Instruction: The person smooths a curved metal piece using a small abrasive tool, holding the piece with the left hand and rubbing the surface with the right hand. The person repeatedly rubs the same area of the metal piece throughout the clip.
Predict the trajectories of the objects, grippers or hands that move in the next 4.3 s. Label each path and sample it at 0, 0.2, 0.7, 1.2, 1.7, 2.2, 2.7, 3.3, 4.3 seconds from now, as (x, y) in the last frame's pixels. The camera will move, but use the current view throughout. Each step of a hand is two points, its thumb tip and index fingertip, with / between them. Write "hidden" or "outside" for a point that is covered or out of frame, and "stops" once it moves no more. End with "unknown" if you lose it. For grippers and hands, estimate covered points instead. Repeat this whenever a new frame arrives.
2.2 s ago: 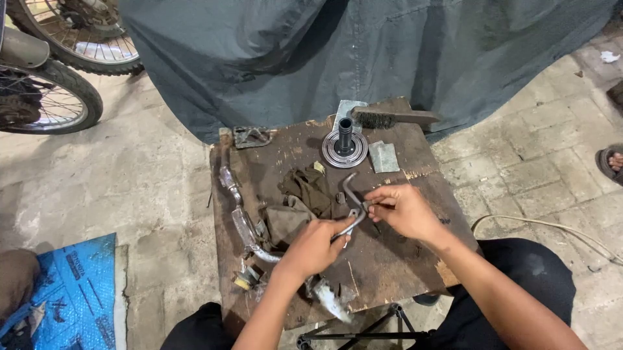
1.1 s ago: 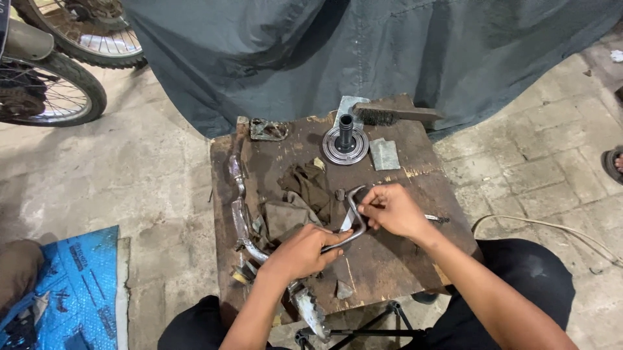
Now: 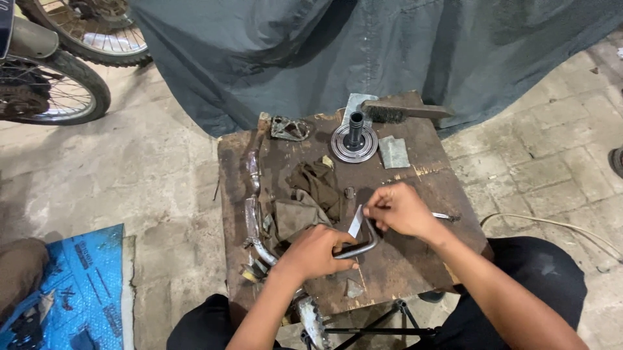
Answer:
small dark piece of sandpaper: (369, 213) (369, 217) (368, 213) (365, 217) (370, 212) (367, 217) (369, 222) (369, 213) (374, 231)
right hand: (368, 213)/(368, 213) (366, 221)/(367, 217) (366, 215)/(366, 212) (362, 219)/(362, 220) (368, 211)/(368, 209) (368, 217)/(365, 214) (367, 224)/(368, 221) (369, 216)/(369, 216) (374, 235)/(373, 236)

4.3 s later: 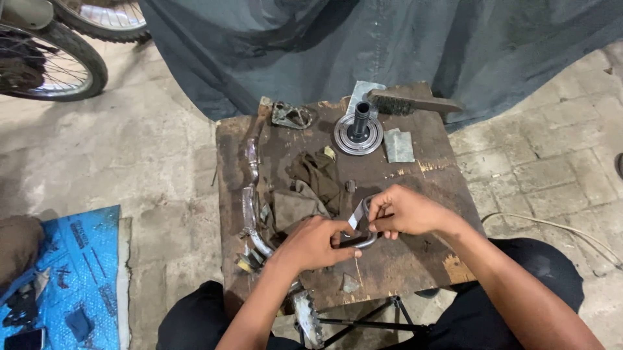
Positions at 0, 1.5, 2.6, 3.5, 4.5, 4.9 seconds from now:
small dark piece of sandpaper: (373, 225) (380, 202) (380, 205) (368, 207) (367, 201) (369, 199)
right hand: (373, 228)/(372, 229) (379, 207)/(379, 202) (382, 209)/(379, 203) (369, 216)/(366, 219) (369, 206)/(369, 209) (373, 205)/(370, 206)

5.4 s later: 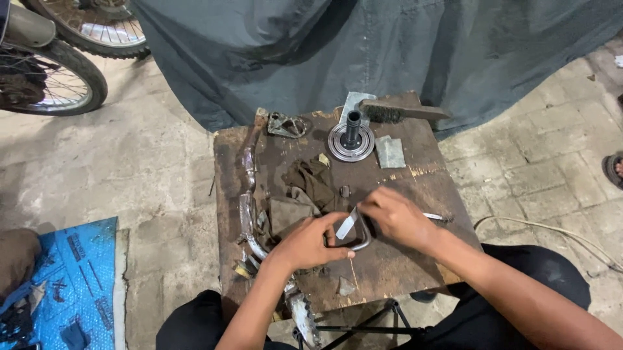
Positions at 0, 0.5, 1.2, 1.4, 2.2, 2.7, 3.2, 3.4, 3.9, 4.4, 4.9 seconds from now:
right hand: (368, 211)/(363, 212) (367, 211)/(363, 212) (366, 209)/(362, 210) (369, 203)/(364, 206) (370, 201)/(362, 203) (368, 204)/(362, 205) (366, 203)/(361, 205) (371, 198)/(364, 201) (366, 200)/(363, 201) (363, 206)/(358, 209) (371, 201)/(365, 203)

